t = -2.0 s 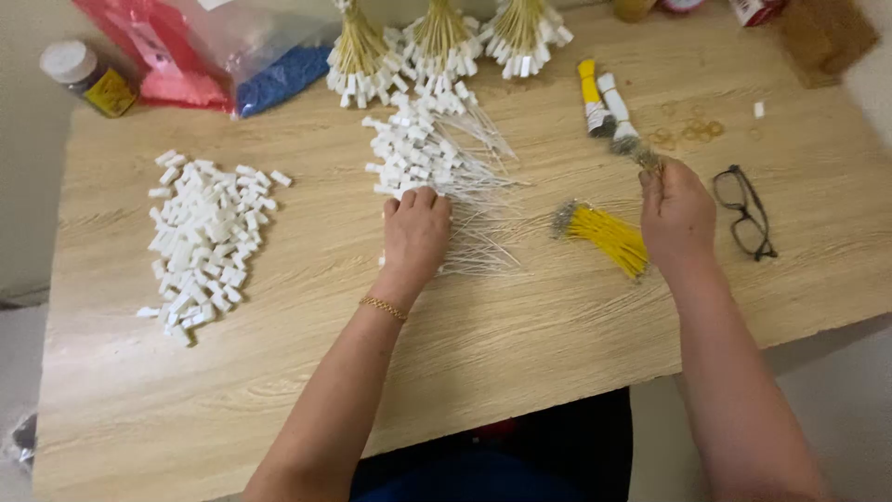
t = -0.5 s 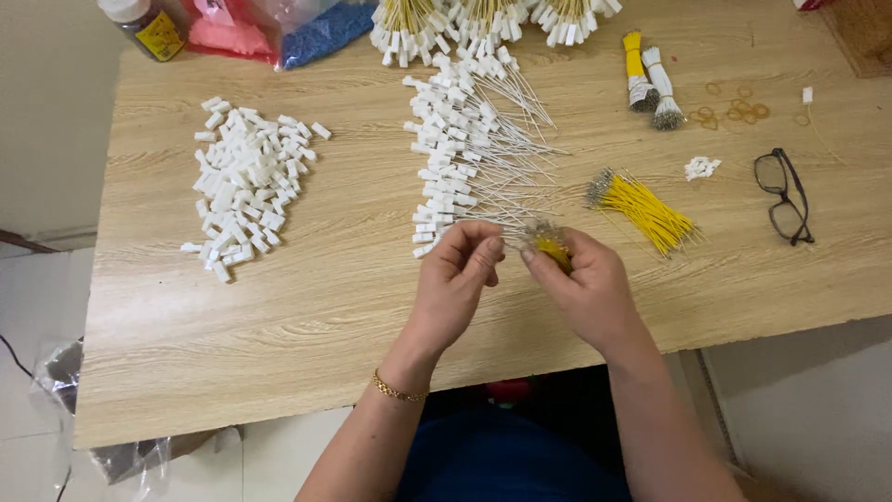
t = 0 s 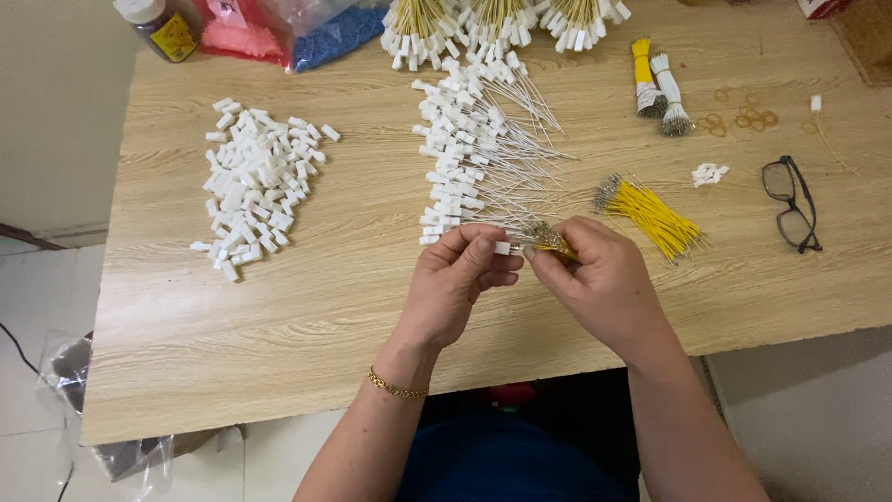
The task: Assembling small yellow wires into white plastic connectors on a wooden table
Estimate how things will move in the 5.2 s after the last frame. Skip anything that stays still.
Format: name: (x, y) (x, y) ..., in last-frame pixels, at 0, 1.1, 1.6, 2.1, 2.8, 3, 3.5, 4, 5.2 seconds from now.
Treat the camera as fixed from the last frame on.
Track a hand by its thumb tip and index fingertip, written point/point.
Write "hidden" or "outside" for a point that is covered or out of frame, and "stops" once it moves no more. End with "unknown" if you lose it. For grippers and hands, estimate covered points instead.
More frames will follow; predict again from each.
bunch of yellow wires: (553, 243) (524, 257) (618, 213) (567, 240) (532, 250) (523, 259) (582, 245) (522, 251) (533, 245)
white connector with wire: (502, 248) (505, 264) (480, 272) (456, 279) stops
white connector with wire: hidden hidden (431, 250) (429, 250) (456, 235) (469, 231) (424, 218) (492, 246) (481, 251)
left hand: (491, 237)/(502, 235) (495, 256)/(497, 255) (449, 285)/(447, 279) (435, 262)/(421, 242) (454, 249)/(459, 236) (472, 240)/(467, 219) (404, 198)/(415, 215) (491, 237)/(493, 239) (477, 253)/(481, 235)
right hand: (532, 252)/(545, 252) (519, 264)/(525, 267) (599, 210)/(591, 229) (544, 238)/(551, 250) (510, 248)/(514, 263) (511, 268)/(516, 267) (576, 254)/(583, 257) (504, 256)/(510, 243) (518, 250)/(526, 247)

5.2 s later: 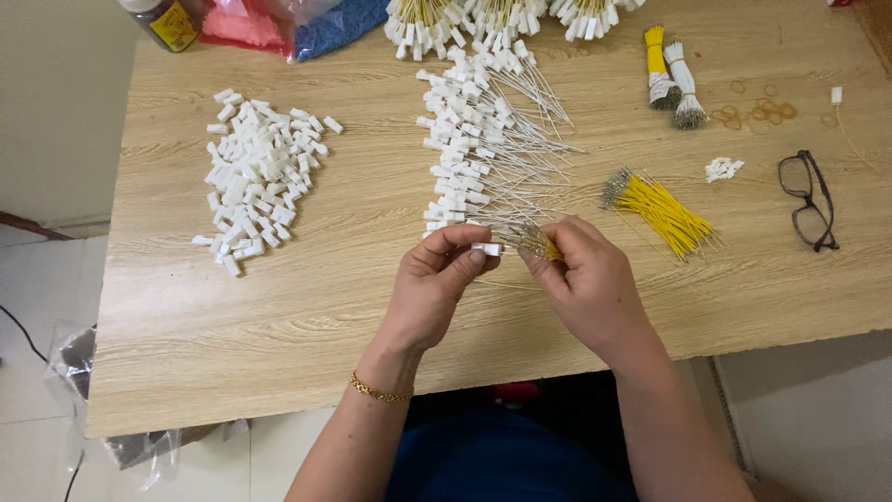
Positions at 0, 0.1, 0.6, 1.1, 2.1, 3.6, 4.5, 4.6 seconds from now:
bunch of yellow wires: (539, 244) (541, 244) (538, 248) (531, 250) (522, 246) (537, 228) (558, 225) (557, 226)
white connector with wire: (486, 250) (486, 250) (487, 250) (487, 253) (487, 257) (460, 266) (455, 292) (455, 292)
left hand: (482, 251)/(486, 233) (482, 253)/(484, 234) (484, 255)/(486, 235) (485, 257)/(487, 238) (485, 260)/(488, 240) (461, 270)/(461, 242) (478, 198)/(479, 200) (478, 197)/(479, 196)
right hand: (524, 250)/(532, 246) (524, 249)/(533, 244) (520, 256)/(528, 249) (514, 260)/(525, 247) (510, 248)/(519, 256) (523, 234)/(535, 241) (545, 228)/(538, 247) (541, 226)/(541, 256)

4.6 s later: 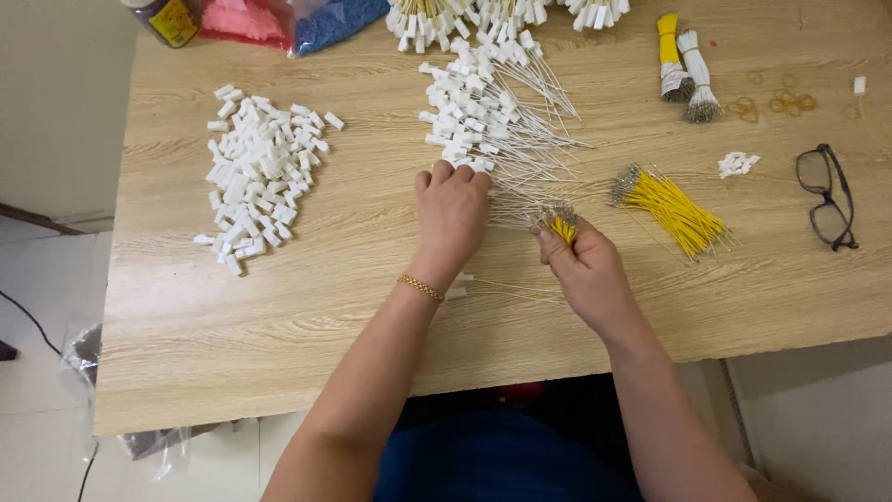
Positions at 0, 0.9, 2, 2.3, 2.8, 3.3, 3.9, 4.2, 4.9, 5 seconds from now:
bunch of yellow wires: (560, 226) (547, 231) (552, 242) (555, 242) (550, 242) (546, 242) (544, 244) (539, 243) (530, 242) (529, 243)
left hand: (480, 194)/(482, 193) (478, 192)/(484, 187) (511, 236)/(513, 240) (502, 234)/(511, 229) (493, 233)/(502, 231) (482, 226)/(495, 223) (484, 229)/(494, 226) (487, 234)/(497, 231) (496, 236)/(503, 233) (499, 241)/(504, 237)
right hand: (543, 226)/(544, 257) (527, 229)/(533, 261) (520, 247)/(526, 244) (534, 246)/(536, 248) (526, 242)/(534, 248) (524, 248)/(529, 250) (529, 253)/(534, 252) (524, 253)/(532, 254) stops

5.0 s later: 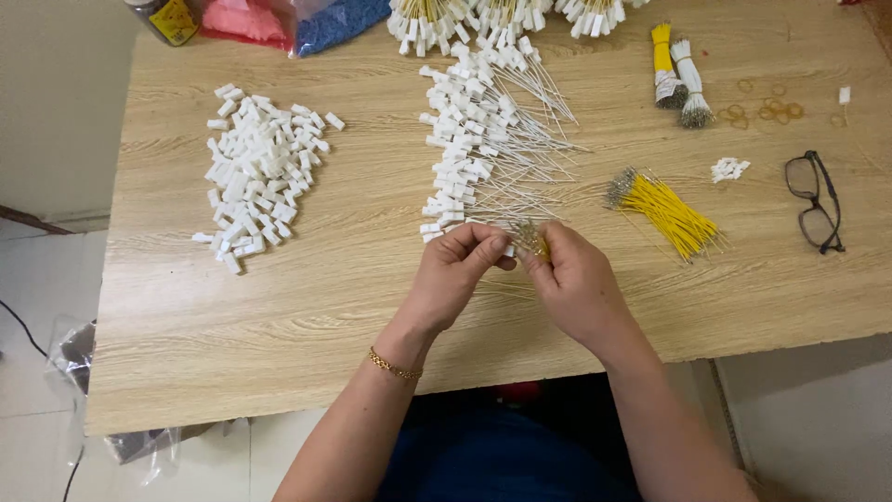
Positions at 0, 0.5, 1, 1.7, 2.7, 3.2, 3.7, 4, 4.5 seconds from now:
bunch of yellow wires: (532, 243) (595, 210) (571, 223) (560, 222) (556, 227) (554, 236) (585, 221) (564, 238) (565, 237)
white connector with wire: (507, 251) (498, 270) (488, 289) stops
left hand: (502, 240)/(507, 237) (465, 258)/(465, 256) (485, 181)/(485, 177) (515, 219)/(518, 212) (514, 230)/(520, 236) (515, 236)/(518, 242) (507, 234)/(513, 240) stops
right hand: (522, 250)/(531, 253) (581, 206)/(577, 224) (553, 227)/(556, 232) (543, 227)/(544, 251) (537, 230)/(540, 264) (536, 240)/(537, 256) (565, 218)/(555, 235) (532, 236)/(534, 236) (543, 236)/(549, 252)

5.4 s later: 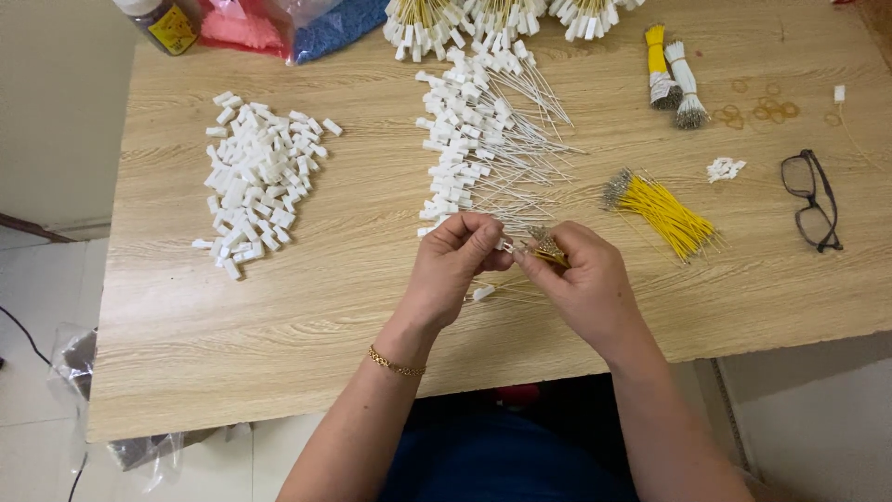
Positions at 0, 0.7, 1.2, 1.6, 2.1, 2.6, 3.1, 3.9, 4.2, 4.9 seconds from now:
bunch of yellow wires: (548, 250) (537, 248) (539, 245) (523, 241) (511, 243) (514, 238) (523, 235) (573, 219) (565, 218) (542, 232)
white connector with wire: (503, 245) (504, 249) (507, 252) (501, 245) (493, 251) (489, 247) (492, 244) (456, 268) (456, 268) hidden
left hand: (495, 225)/(496, 228) (500, 232)/(498, 235) (503, 234)/(503, 239) (494, 232)/(493, 235) (490, 239)/(492, 242) (481, 234)/(485, 241) (485, 241)/(483, 242) (456, 235)/(452, 217) (438, 241)/(433, 230) (459, 239)/(464, 228)
right hand: (524, 255)/(534, 258) (518, 253)/(536, 260) (514, 251)/(531, 260) (517, 247)/(525, 257) (503, 254)/(520, 262) (497, 243)/(507, 256) (509, 234)/(512, 254) (558, 217)/(548, 226) (546, 219)/(545, 235) (525, 241)/(535, 252)

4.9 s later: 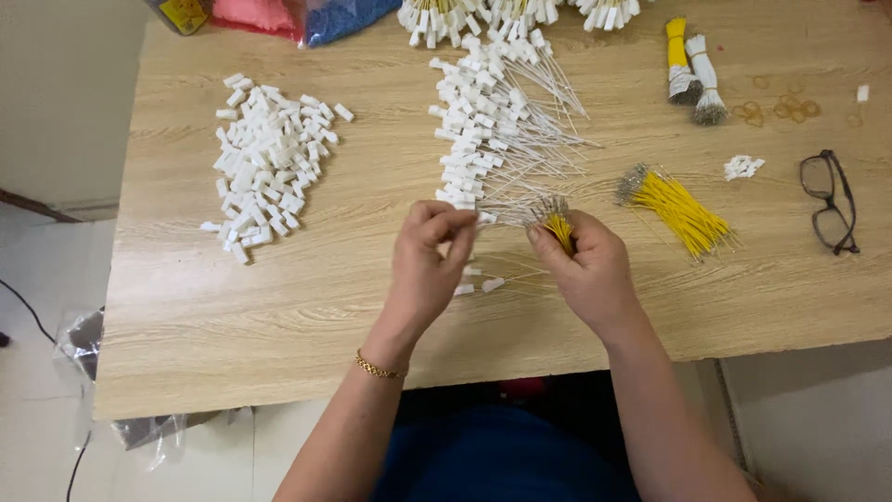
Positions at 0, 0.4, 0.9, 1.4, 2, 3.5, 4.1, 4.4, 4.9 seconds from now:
bunch of yellow wires: (556, 223) (546, 235) (548, 233) (561, 225) (546, 235) (537, 235) (531, 234) (530, 233) (598, 199)
white connector with wire: (474, 223) (505, 231) (506, 234) (501, 235) (490, 232) (494, 238) (493, 235) (497, 239) (466, 253)
left hand: (471, 228)/(476, 217) (502, 232)/(505, 229) (499, 229)/(501, 233) (494, 230)/(497, 232) (493, 234)/(490, 215) (502, 242)/(493, 218) (500, 238)/(496, 215) (504, 241)/(501, 220) (468, 260)/(470, 243)
right hand: (539, 231)/(548, 243) (526, 243)/(534, 249) (528, 242)/(528, 242) (525, 231)/(532, 234) (529, 240)/(538, 232) (520, 238)/(531, 246) (520, 235)/(521, 235) (520, 239)/(524, 234) (576, 194)/(566, 211)

